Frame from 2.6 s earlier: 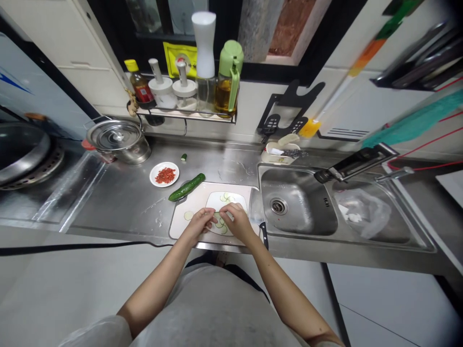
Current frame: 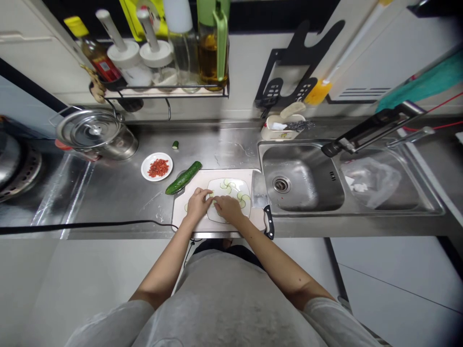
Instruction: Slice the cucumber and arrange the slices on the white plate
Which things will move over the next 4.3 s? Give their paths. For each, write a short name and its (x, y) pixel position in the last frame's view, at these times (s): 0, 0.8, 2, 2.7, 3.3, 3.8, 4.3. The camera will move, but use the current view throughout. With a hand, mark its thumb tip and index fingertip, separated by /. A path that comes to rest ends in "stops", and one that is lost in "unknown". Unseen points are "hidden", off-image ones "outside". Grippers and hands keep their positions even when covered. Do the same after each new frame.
thin cucumber slice: (186, 207) (186, 207) (186, 207) (190, 212) (231, 233) (229, 226) (225, 233)
left hand: (212, 197)/(212, 192) (211, 197)/(213, 192) (182, 206)/(180, 203) (194, 208)/(191, 207) (230, 233)/(225, 231) (224, 226)/(222, 222) (222, 220)/(229, 228)
right hand: (216, 202)/(216, 200) (216, 203)/(216, 201) (276, 197)/(275, 194) (273, 208)/(271, 206) (231, 231)/(231, 233) (231, 228)/(229, 231) (228, 230)/(224, 230)

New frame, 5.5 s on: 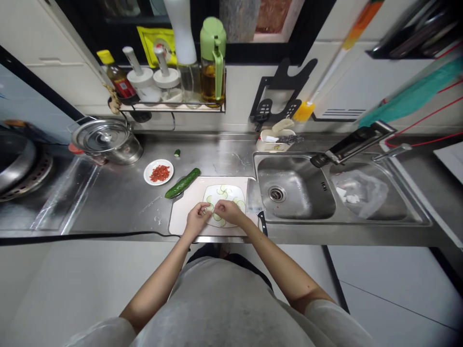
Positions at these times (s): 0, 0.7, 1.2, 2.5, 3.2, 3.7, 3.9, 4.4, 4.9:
left hand: (212, 212)/(210, 206) (206, 204)/(207, 199) (207, 203)/(208, 203) (209, 202)/(207, 201) (200, 198)/(199, 197) (210, 221)/(210, 219) (210, 225)/(209, 223) (192, 202)/(192, 201) (154, 185)/(154, 184)
right hand: (216, 211)/(216, 212) (213, 201)/(212, 202) (213, 201)/(214, 201) (218, 198)/(219, 199) (260, 211)/(257, 213) (258, 211)/(257, 211) (257, 211)/(256, 211) (256, 209)/(255, 210) (258, 205)/(257, 206)

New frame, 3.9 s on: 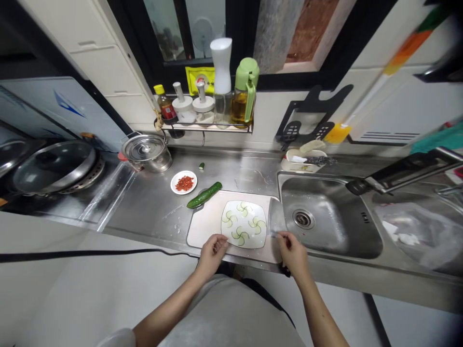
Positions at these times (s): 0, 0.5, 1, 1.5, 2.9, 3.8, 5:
small red chili piece: hidden hidden hidden hidden (180, 184) (239, 220) (243, 208)
left hand: (228, 243)/(227, 241) (211, 216)/(211, 215) (178, 195)/(178, 194) (176, 187)/(178, 185) (181, 184)/(181, 186) (241, 222)/(238, 226) (240, 207)/(239, 207)
right hand: (279, 236)/(278, 236) (279, 234)/(277, 234) (281, 230)/(280, 230) (280, 229)/(281, 231) (278, 231)/(278, 232) (243, 224)/(238, 222) (247, 209)/(247, 213)

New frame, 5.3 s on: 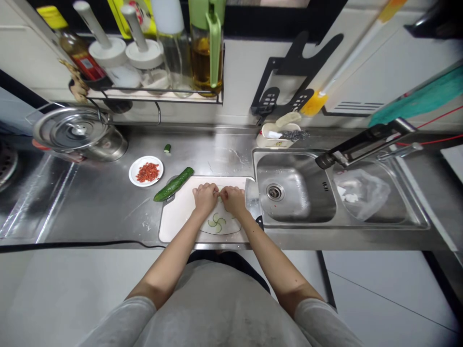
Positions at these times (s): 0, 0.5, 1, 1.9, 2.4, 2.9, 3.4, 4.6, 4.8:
small red chili piece: hidden hidden hidden hidden hidden hidden (150, 176) (180, 184) (208, 204)
left hand: (217, 191)/(216, 192) (217, 192)/(216, 192) (217, 191)/(216, 192) (209, 189)/(207, 188) (157, 180)/(157, 179) (148, 177)/(149, 177) (151, 176)/(151, 178) (182, 183)/(181, 180) (209, 205)/(207, 200)
right hand: (223, 192)/(223, 196) (223, 192)/(223, 196) (224, 192)/(225, 194) (235, 188)/(234, 192) (246, 195)/(246, 198) (248, 200)/(249, 203) (248, 203)/(249, 206) (237, 206)/(236, 207) (226, 215)/(222, 209)

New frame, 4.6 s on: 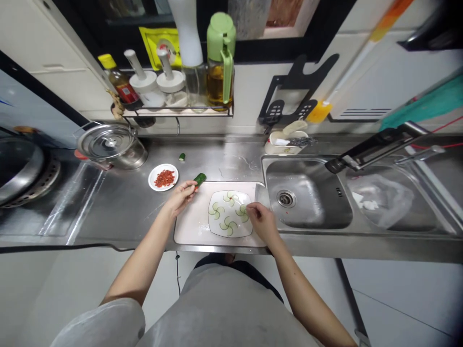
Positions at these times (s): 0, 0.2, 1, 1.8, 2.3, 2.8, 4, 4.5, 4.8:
small red chili piece: (196, 187) (221, 205) (238, 217) (244, 211) stops
left hand: (197, 187)/(196, 184) (222, 206)/(219, 203) (236, 221)/(237, 216) (241, 211)/(242, 211) (242, 211)/(242, 211) (240, 208)/(241, 208) (171, 191)/(170, 191) (172, 183)/(171, 182) (172, 181)/(171, 182)
right hand: (248, 208)/(247, 210) (238, 217)/(234, 212) (245, 223)/(244, 225) (248, 213)/(246, 216) (247, 214)/(247, 215) (249, 212)/(249, 213) (257, 211)/(258, 214) (248, 227)/(248, 224) (243, 233)/(242, 231)

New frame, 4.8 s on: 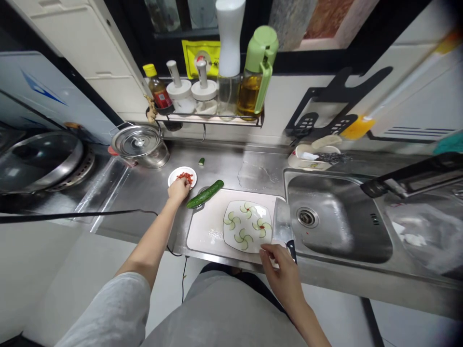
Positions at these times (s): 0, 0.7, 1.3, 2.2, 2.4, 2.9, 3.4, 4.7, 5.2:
small red chili piece: hidden (190, 180) (241, 223) (239, 237) (241, 237) (242, 237) stops
left hand: (189, 185)/(188, 185) (192, 179)/(191, 182) (240, 220)/(238, 221) (236, 237)/(235, 236) (238, 236)/(237, 236) (241, 237)/(239, 236) (241, 237)/(239, 236) (241, 237)/(240, 236) (228, 232)/(226, 230)
right hand: (262, 252)/(260, 249) (262, 253)/(259, 250) (245, 223)/(242, 226) (244, 239)/(244, 241) (245, 239)/(244, 242) (243, 238)/(244, 241) (245, 238)/(246, 241) (246, 237)/(247, 238) (285, 234)/(284, 238)

